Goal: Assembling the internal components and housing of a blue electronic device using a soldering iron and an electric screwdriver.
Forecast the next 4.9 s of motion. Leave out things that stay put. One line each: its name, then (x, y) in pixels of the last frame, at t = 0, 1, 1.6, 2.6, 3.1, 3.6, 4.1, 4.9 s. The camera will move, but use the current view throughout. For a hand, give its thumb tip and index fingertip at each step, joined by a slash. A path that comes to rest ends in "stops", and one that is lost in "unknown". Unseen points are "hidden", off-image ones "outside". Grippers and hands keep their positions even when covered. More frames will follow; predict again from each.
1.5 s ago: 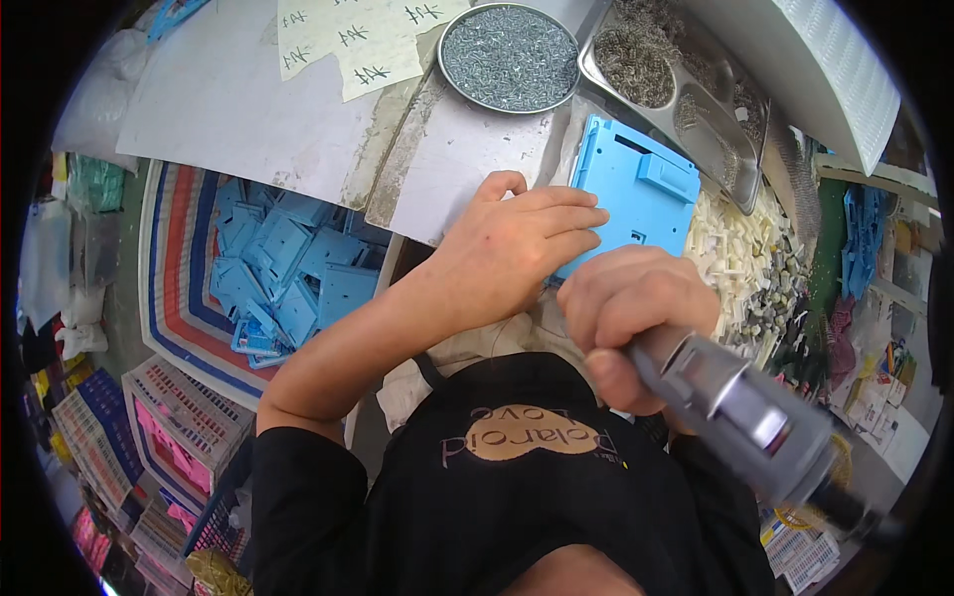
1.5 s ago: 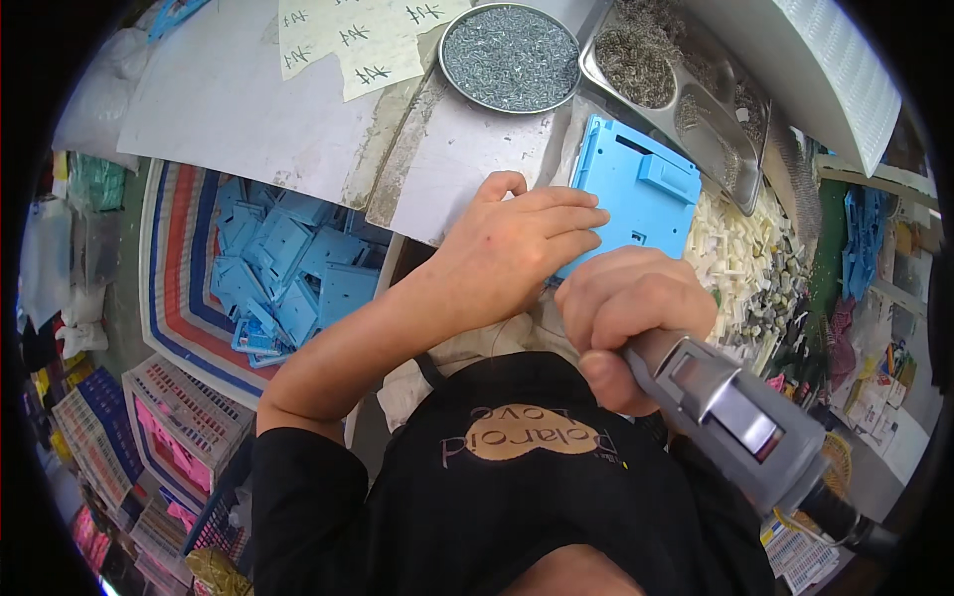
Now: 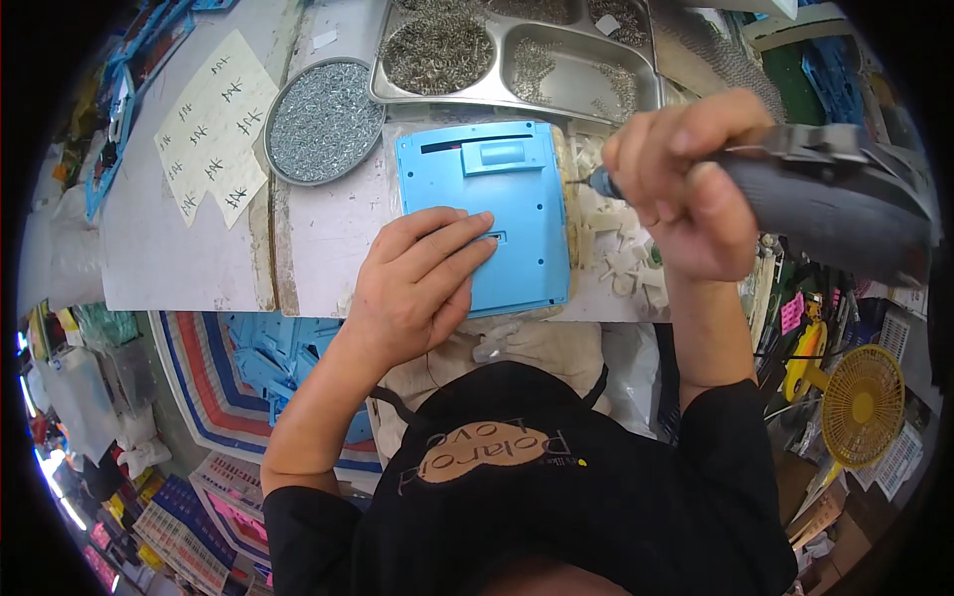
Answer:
closed blue plastic device: (484, 218) (457, 211) (320, 373) (245, 374) hidden hidden hidden hidden
grey electric screwdriver: (790, 194) (837, 254) (799, 168) (831, 129) outside stops
open blue housing with circuit board: hidden hidden hidden (75, 134) (486, 280) (486, 226) stops
left hand: (456, 275)/(489, 242) (436, 182)/(425, 140) (314, 377)/(313, 390) (97, 159)/(90, 153) (366, 280)/(374, 273) (407, 202)/(430, 175) (465, 287)/(503, 259) (429, 346)/(416, 347)
right hand: (697, 186)/(686, 138) (807, 362)/(804, 272) (790, 175)/(768, 133) (840, 133)/(876, 123) (576, 153)/(487, 174) (567, 228)/(560, 173) (530, 192)/(540, 182) (461, 330)/(444, 302)

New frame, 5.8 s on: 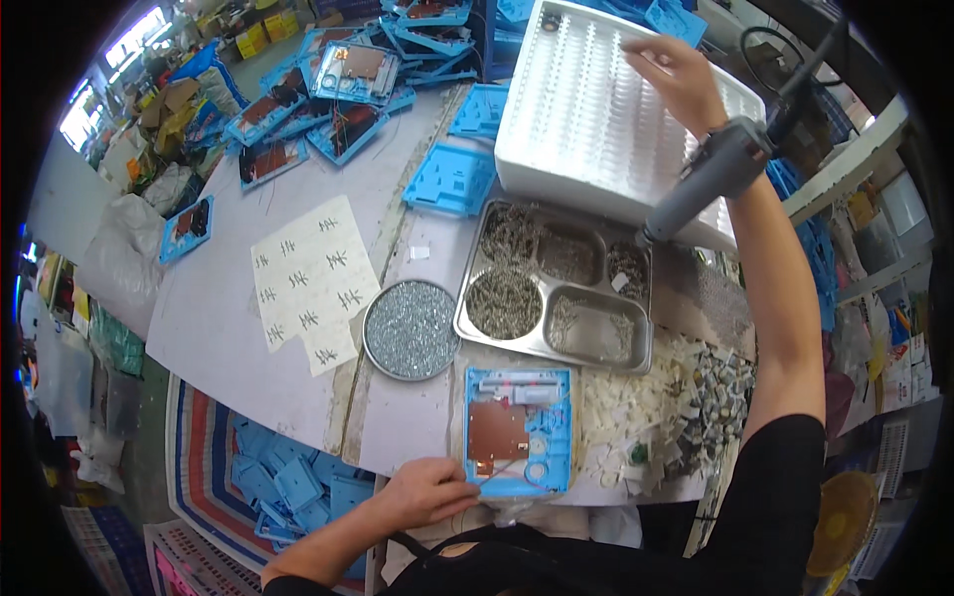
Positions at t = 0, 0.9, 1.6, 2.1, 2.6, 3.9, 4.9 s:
white plastic latch with stem: hidden hidden hidden hidden (635, 421) (646, 343) (645, 345)
left hand: (472, 501)/(475, 492) (475, 502)/(479, 491) (467, 499)/(471, 488) (459, 504)/(466, 490) (577, 380)/(584, 372) (600, 342)/(594, 339) (601, 344)/(599, 346)
right hand: (629, 56)/(629, 46) (763, 256)/(757, 253) (544, 476)/(540, 463) (638, 433)/(627, 421) (648, 427)/(651, 417) (622, 344)/(613, 340) (623, 350)/(615, 344)

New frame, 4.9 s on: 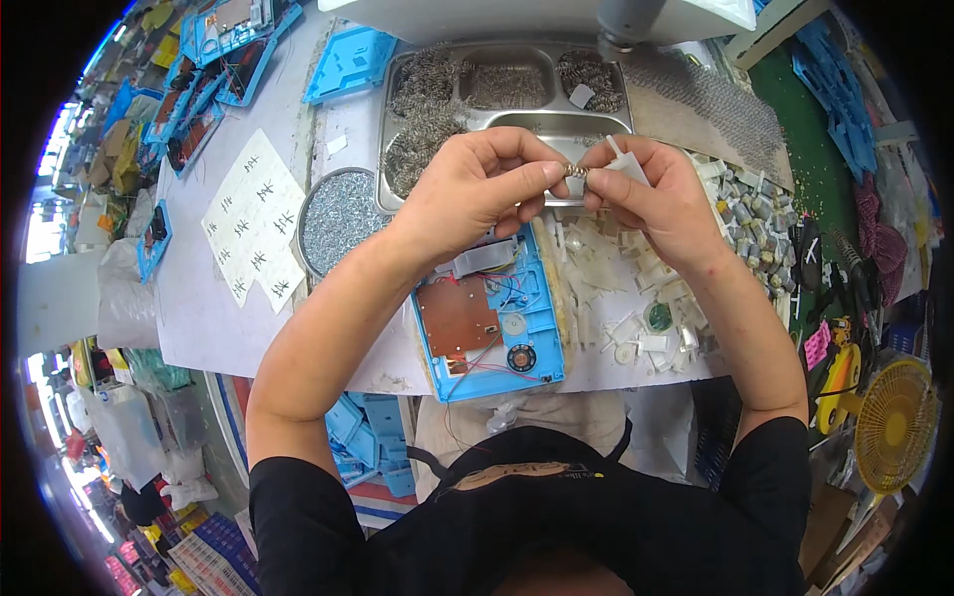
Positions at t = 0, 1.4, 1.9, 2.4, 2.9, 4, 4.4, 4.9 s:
white plastic latch with stem: (626, 165) (603, 176) (626, 146) (622, 155) (627, 151) (650, 133) (665, 142) (633, 155)
left hand: (556, 172)/(559, 177) (541, 142)/(528, 138) (568, 168)/(563, 151) (558, 178)/(549, 165) (559, 163)/(561, 185) (561, 164)/(559, 155) (528, 158)/(524, 154) (540, 164)/(534, 153)
right hand: (593, 175)/(583, 171) (599, 187)/(601, 170) (587, 154)/(589, 163) (581, 156)/(582, 180) (589, 153)/(582, 172) (611, 135)/(613, 125) (629, 141)/(625, 137) (593, 159)/(586, 153)

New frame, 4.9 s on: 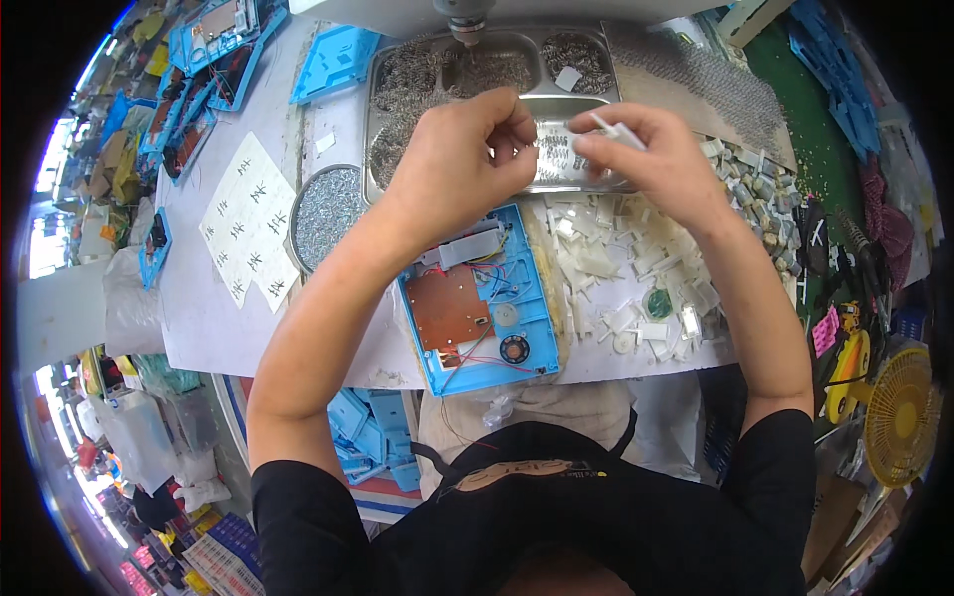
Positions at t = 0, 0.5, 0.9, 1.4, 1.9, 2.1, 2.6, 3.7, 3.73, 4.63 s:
white plastic latch with stem: (622, 136) (584, 133) (547, 139) (578, 363) (555, 384) (546, 391) (619, 377) (605, 391) (605, 391) (518, 315)
small metal coil spring: hidden hidden hidden (530, 369) (555, 379) (565, 384) (588, 394) (563, 407) (564, 406) (494, 317)
left hand: (524, 150)/(518, 139) (520, 124)/(507, 127) (492, 102)/(475, 145) (511, 363)/(524, 359) (510, 379)/(528, 375) (517, 394)/(531, 396) (517, 284)/(503, 274) (524, 305)/(519, 296) (524, 306)/(519, 298) (482, 297)/(474, 294)
right hand: (580, 141)/(573, 136) (538, 152)/(539, 138) (539, 155)/(549, 131) (563, 384)/(549, 330) (548, 402)/(528, 375) (557, 408)/(534, 382) (624, 401)/(604, 355) (614, 412)/(595, 376) (616, 411)/(597, 376) (554, 324)/(530, 310)

